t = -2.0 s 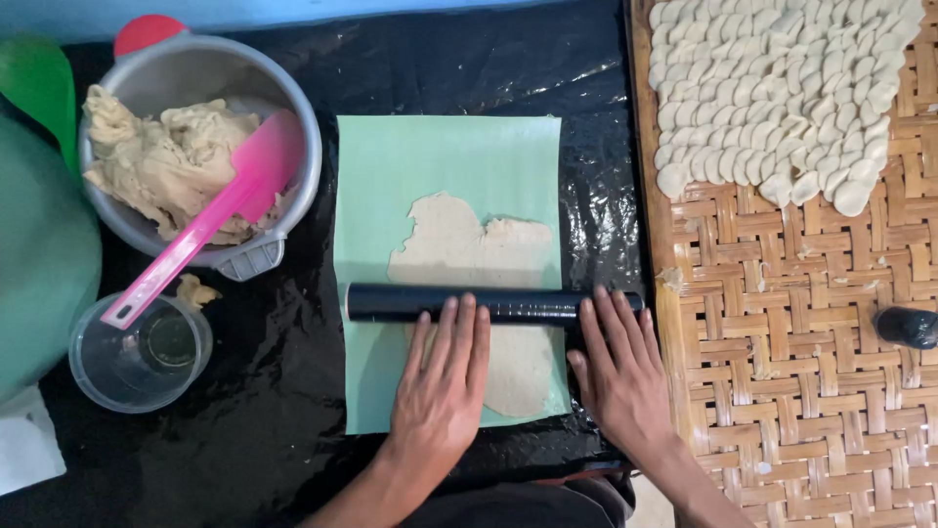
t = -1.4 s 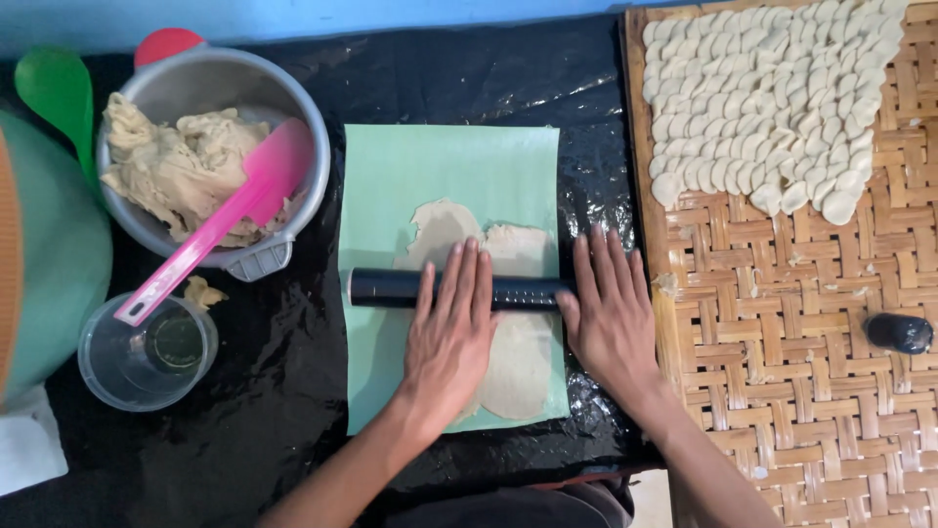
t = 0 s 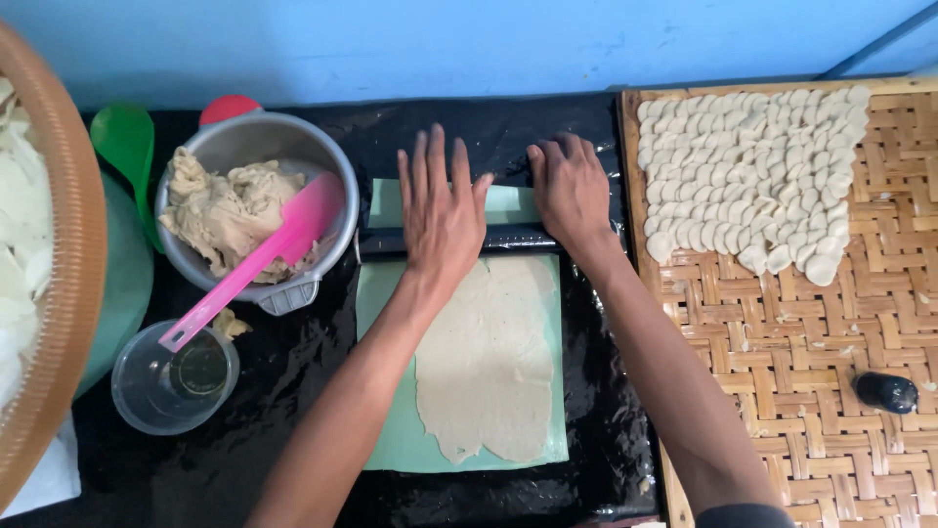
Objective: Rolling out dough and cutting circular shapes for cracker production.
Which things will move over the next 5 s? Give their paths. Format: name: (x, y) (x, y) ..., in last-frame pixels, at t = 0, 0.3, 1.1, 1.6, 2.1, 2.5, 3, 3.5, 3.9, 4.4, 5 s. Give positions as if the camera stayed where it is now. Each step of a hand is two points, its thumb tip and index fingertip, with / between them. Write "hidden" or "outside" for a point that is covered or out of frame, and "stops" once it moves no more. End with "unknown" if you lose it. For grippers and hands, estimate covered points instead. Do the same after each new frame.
black rolling pin: (491, 239) (497, 247) (504, 303) (502, 252) (499, 286) (500, 224) (499, 253) (498, 270) (496, 225) (504, 257) (514, 265)
pink spatula: (261, 257) (261, 257) (261, 257) (261, 257) (261, 257) (261, 257) (261, 257) (261, 257) (261, 257) (280, 242) (250, 267)
left hand: (488, 177)/(450, 136) (489, 270)/(487, 226) (505, 322)/(498, 269) (509, 212)/(477, 163) (486, 309)/(474, 256) (505, 195)/(471, 146) (490, 275)/(486, 232) (501, 258)/(482, 206) (484, 182)/(460, 127) (273, 255)/(257, 249) (254, 298)/(259, 312)
right hand: (534, 150)/(540, 147) (511, 182)/(528, 194) (548, 315)/(566, 262) (556, 192)/(577, 156) (542, 300)/(559, 256) (549, 172)/(562, 147) (555, 226)/(560, 213) (549, 245)/(559, 202) (556, 144)/(567, 132) (553, 211)/(563, 188) (369, 224)/(388, 180)

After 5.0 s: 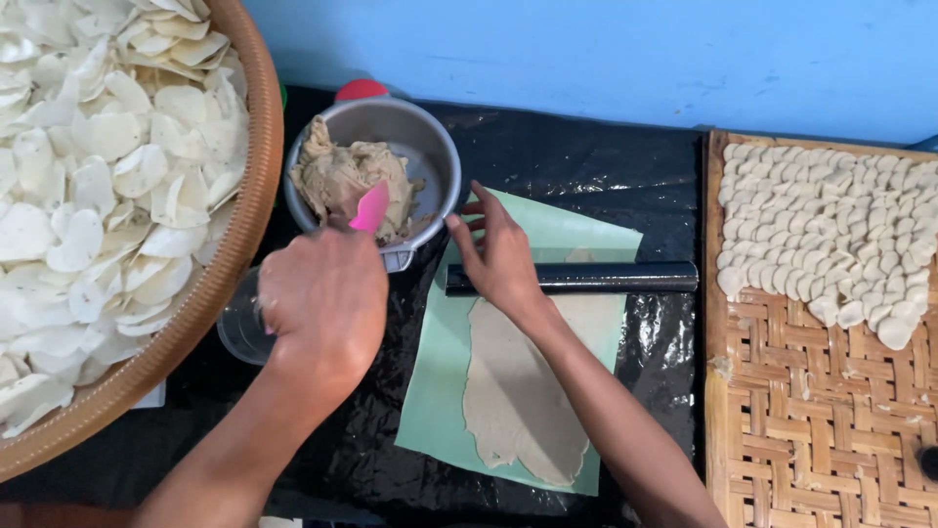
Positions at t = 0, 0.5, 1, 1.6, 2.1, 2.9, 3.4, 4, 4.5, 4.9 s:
black rolling pin: (572, 277) (572, 277) (572, 277) (572, 277) (560, 224) (559, 225) (560, 226) (563, 250) (579, 280) (573, 312)
pink spatula: (353, 230) (379, 192) (386, 194) (404, 218) (501, 287) (450, 289) (463, 304) (361, 214) stops
small dollop of dough: hidden hidden hidden (464, 158) (589, 242) (564, 267) (561, 274) (560, 289) stops
left hand: (344, 261)/(344, 276) (374, 233)/(374, 236) (376, 204)/(372, 205) (382, 233)/(381, 234) (464, 315)/(471, 292) (426, 314)/(465, 283) (433, 329)/(477, 291) (404, 250)/(397, 210) (507, 284)/(534, 251) (521, 331)/(531, 283)
right hand: (448, 216)/(471, 180) (434, 201)/(445, 174) (432, 201)/(442, 174) (487, 235)/(502, 197) (593, 217)/(608, 178) (599, 203)/(608, 181) (599, 204)/(608, 182) (604, 237)/(613, 242) (611, 312)/(632, 266) (604, 333)/(621, 279)

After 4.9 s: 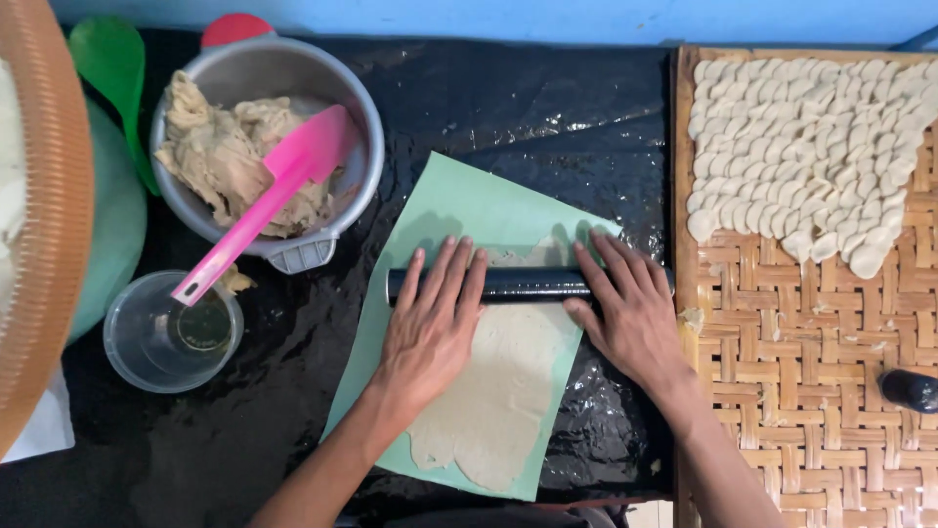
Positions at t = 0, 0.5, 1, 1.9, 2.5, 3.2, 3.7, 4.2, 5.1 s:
black rolling pin: (529, 285) (530, 247) (529, 239) (520, 269) (519, 268) (519, 281) (528, 251) (529, 219) (505, 213)
left hand: (476, 308)/(481, 256) (507, 197)/(482, 141) (496, 265)/(491, 217) (502, 263)/(482, 203) (512, 244)/(491, 181) (503, 292)/(482, 220) (499, 241)/(485, 188) (518, 161)/(497, 105) (484, 263)/(454, 225)
right hand: (565, 301)/(581, 240) (595, 181)/(621, 144) (613, 186)/(612, 178) (569, 250)/(591, 198) (569, 237)/(595, 191) (555, 277)/(597, 222) (552, 255)/(586, 205) (582, 166)/(604, 140) (500, 155)/(503, 118)

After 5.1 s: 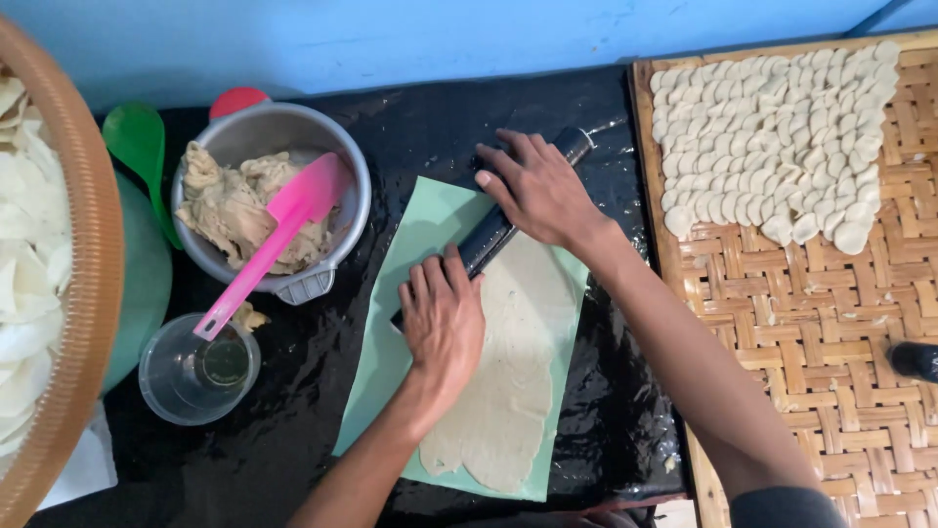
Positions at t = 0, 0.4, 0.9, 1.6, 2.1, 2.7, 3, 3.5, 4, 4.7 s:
black rolling pin: (492, 230) (505, 242) (538, 253) (538, 251) (553, 261) (472, 238) (456, 236) (418, 220) (408, 207) (395, 230)
pink spatula: (277, 242) (277, 242) (277, 242) (277, 242) (277, 242) (277, 242) (277, 242) (277, 242) (277, 242) (265, 223)
light green plastic sheet: (473, 336) (473, 336) (473, 336) (473, 336) (473, 336) (473, 336) (473, 336) (493, 332) (544, 274) (544, 276)
flattened sheet of dough: (488, 355) (488, 355) (488, 355) (488, 355) (488, 355) (488, 355) (488, 355) (499, 339) (561, 278) (563, 278)
left hand: (481, 279)/(449, 247) (486, 304)/(475, 252) (520, 319)/(507, 264) (530, 318)/(505, 264) (531, 335)/(509, 281) (458, 318)/(428, 276) (450, 316)/(410, 273) (414, 307)/(365, 270) (420, 291)/(383, 268) (274, 232)/(256, 212)
right hand: (484, 178)/(484, 146) (513, 203)/(503, 157) (576, 226)/(563, 189) (539, 215)/(525, 172) (568, 241)/(562, 189) (432, 223)/(425, 177) (391, 196)/(394, 146) (596, 240)/(613, 233) (636, 157)/(645, 144) (352, 190)/(363, 153)

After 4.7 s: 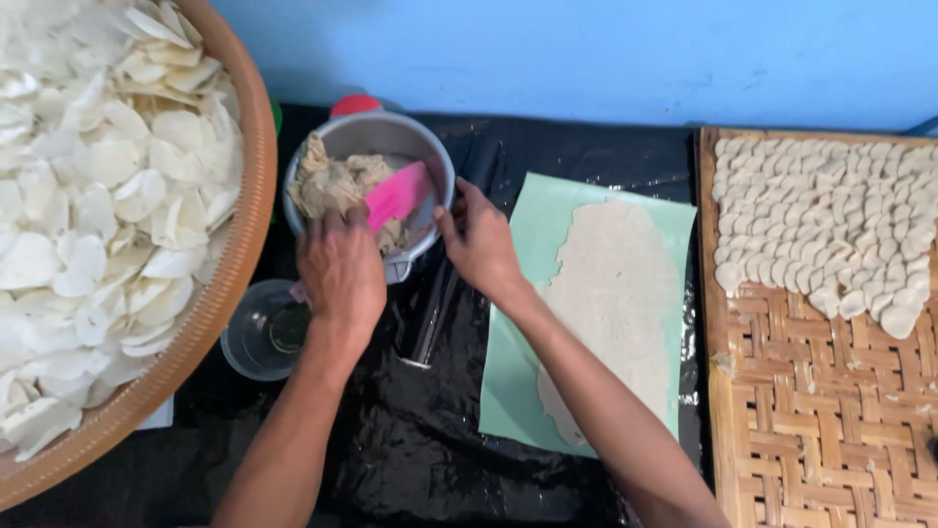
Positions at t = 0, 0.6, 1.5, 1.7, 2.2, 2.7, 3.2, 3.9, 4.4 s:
pink spatula: (365, 223) (357, 234) (334, 225) (374, 208) (392, 236) (410, 253) (479, 355) (481, 387) (465, 389)
small dollop of dough: hidden hidden hidden hidden (435, 177) (455, 188) (548, 316) (564, 364) (548, 359)
left hand: (369, 232)/(357, 213) (347, 260)/(338, 247) (396, 208)/(395, 210) (403, 197)/(399, 204) (399, 223)/(389, 226) (400, 269)/(395, 266) (474, 377)/(484, 338) (461, 415)/(505, 372) (449, 427)/(491, 369)
right hand: (439, 208)/(454, 178) (432, 242)/(457, 214) (433, 241)/(459, 204) (433, 242)/(457, 208) (434, 242)/(454, 213) (478, 403)/(483, 346) (573, 408)/(561, 377) (591, 418)/(582, 396) (584, 415)/(575, 391)

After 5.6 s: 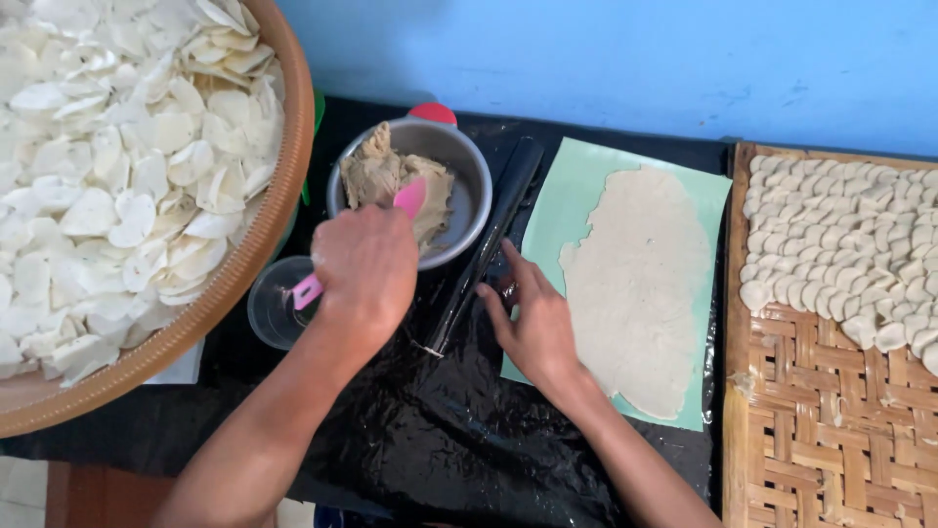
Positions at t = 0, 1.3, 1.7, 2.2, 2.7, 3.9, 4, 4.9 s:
black rolling pin: (482, 245) (482, 245) (482, 245) (482, 245) (482, 245) (489, 225) (495, 217) (467, 268)
pink spatula: (371, 235) (419, 247) (485, 353) (460, 378) (449, 326) (392, 223) stops
small dollop of dough: hidden (475, 201) (540, 316) (540, 343) stops
left hand: (387, 233)/(388, 246) (417, 237)/(413, 246) (468, 380)/(477, 344) (441, 399)/(491, 355) (430, 367)/(448, 309) (474, 301)/(445, 260) (487, 290)/(455, 244) (508, 324)/(525, 308)
right hand: (482, 291)/(508, 242) (466, 257)/(494, 216) (559, 396)/(566, 381) (568, 396)/(572, 389) (572, 400)/(573, 388) (568, 396)/(567, 383) (568, 396)/(567, 383) (576, 370)/(577, 352)

